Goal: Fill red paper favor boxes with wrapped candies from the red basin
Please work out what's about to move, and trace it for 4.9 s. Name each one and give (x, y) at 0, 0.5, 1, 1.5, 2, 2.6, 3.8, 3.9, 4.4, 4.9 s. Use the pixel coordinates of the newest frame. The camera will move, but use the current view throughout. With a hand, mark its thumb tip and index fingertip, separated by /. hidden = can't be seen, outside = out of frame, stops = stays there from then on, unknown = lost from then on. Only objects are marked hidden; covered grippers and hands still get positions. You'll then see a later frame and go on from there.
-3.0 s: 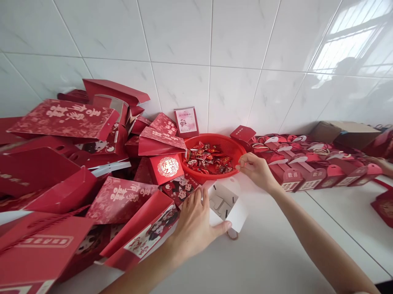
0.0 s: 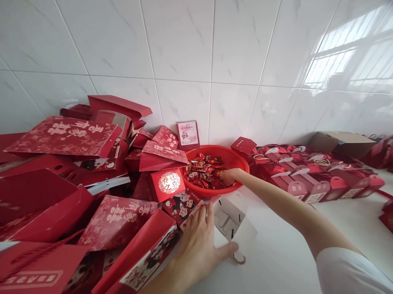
handful of wrapped candies: hidden hidden hidden hidden hidden (221, 164) (222, 158) (222, 158) (225, 158) (228, 227)

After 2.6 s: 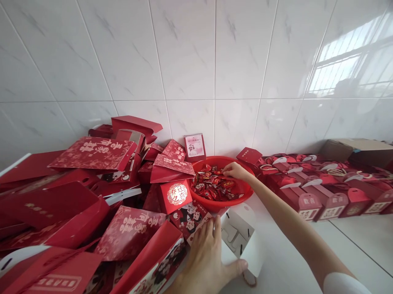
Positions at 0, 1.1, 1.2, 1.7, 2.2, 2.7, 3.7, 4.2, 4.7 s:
handful of wrapped candies: (227, 175) (227, 169) (228, 169) (230, 169) (236, 242) stops
left hand: (240, 263)/(216, 217) (241, 265)/(216, 217) (241, 265)/(216, 216) (242, 264)/(218, 216) (244, 263)/(217, 213) (244, 264)/(222, 213) stops
right hand: (222, 175)/(220, 176) (218, 161)/(216, 165) (219, 161)/(218, 164) (220, 165)/(220, 167) (238, 227)/(228, 216) (219, 190)/(214, 191) (225, 179)/(215, 180) (222, 189)/(217, 189) (215, 181)/(215, 182)

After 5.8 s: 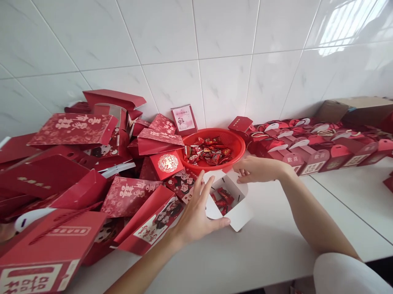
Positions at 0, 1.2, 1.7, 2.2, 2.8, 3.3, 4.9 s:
left hand: (228, 219)/(215, 176) (236, 210)/(224, 194) (227, 205)/(227, 189) (229, 211)/(221, 183) (229, 196)/(223, 193) (229, 195)/(227, 185) (221, 219)/(224, 211)
right hand: (240, 180)/(240, 179) (240, 200)/(231, 184) (249, 203)/(231, 185) (235, 184)/(231, 177) (227, 195)/(215, 187) (238, 212)/(245, 218) unknown

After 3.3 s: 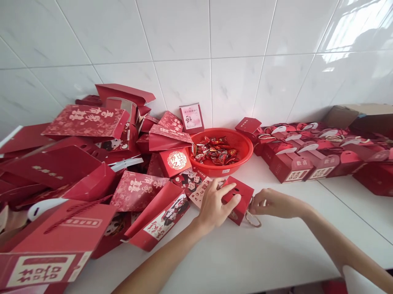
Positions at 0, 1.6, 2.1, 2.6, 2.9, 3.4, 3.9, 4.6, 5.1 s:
red favor box with rope handle: (236, 199) hidden (356, 178) (339, 179) stops
favor box with cartoon couple: (193, 185) (193, 185) (193, 185) (193, 185) (193, 185) (193, 195) (211, 202) (214, 207) (219, 198)
left hand: (238, 195)/(236, 184) (235, 218)/(236, 210) (232, 223)/(233, 216) (206, 214)/(213, 206) (199, 222)/(207, 217) (189, 225)/(202, 199) (202, 194)/(210, 190) (202, 182)/(209, 182) (208, 189)/(212, 186)

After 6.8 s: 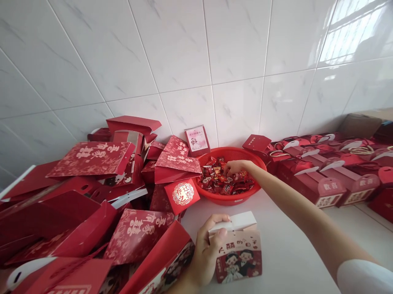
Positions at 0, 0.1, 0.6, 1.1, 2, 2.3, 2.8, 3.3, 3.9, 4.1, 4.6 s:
favor box with cartoon couple: (238, 252) (238, 252) (237, 252) (237, 253) (231, 258) (228, 254) (231, 258) (231, 257) (232, 258) (232, 258) (234, 261)
handful of wrapped candies: hidden hidden hidden hidden (230, 167) (232, 166) (239, 171) (236, 170) (233, 169) (233, 170) (231, 172)
left hand: (224, 227)/(229, 223) (224, 226)/(230, 223) (224, 227)/(230, 224) (224, 228)/(229, 224) (218, 227)/(228, 224) (219, 227)/(231, 226) (222, 242)/(234, 234) (221, 239)/(233, 236) (222, 237)/(235, 234) (222, 237)/(234, 234) (224, 244)/(237, 226)
right hand: (230, 176)/(224, 179) (231, 175)/(225, 178) (221, 180)/(225, 179) (221, 167)/(218, 165) (220, 171)/(231, 169) (228, 169)/(232, 166) (236, 177)/(241, 174) (234, 175)/(233, 175) (223, 171)/(234, 175) (226, 174)/(230, 174) (226, 184)/(223, 173)

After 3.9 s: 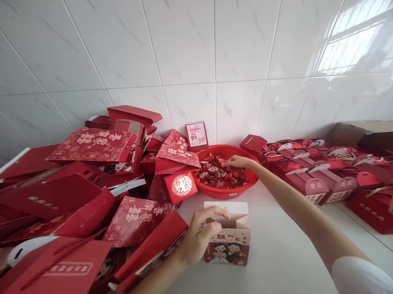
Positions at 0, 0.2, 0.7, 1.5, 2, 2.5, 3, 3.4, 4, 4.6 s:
favor box with cartoon couple: (228, 239) (228, 239) (229, 240) (216, 216) (216, 217) (217, 220) stops
handful of wrapped candies: (230, 166) (230, 166) (227, 169) (228, 160) (226, 170) (220, 181) (219, 186) (220, 188) (220, 188) (218, 191)
left hand: (218, 225)/(230, 223) (218, 224)/(229, 222) (220, 230)/(232, 215) (211, 205)/(211, 184) (211, 205)/(211, 183) (211, 203)/(212, 186) (213, 205)/(213, 184) (212, 205)/(213, 183) (211, 205)/(213, 184) (213, 208)/(213, 185)
right hand: (220, 167)/(230, 171) (223, 170)/(227, 170) (222, 180)/(220, 170) (224, 161)/(226, 161) (213, 177)/(218, 177) (202, 183)/(216, 188) (206, 189)/(215, 194) (215, 188)/(217, 192) (215, 180)/(216, 176) (209, 195)/(208, 194)

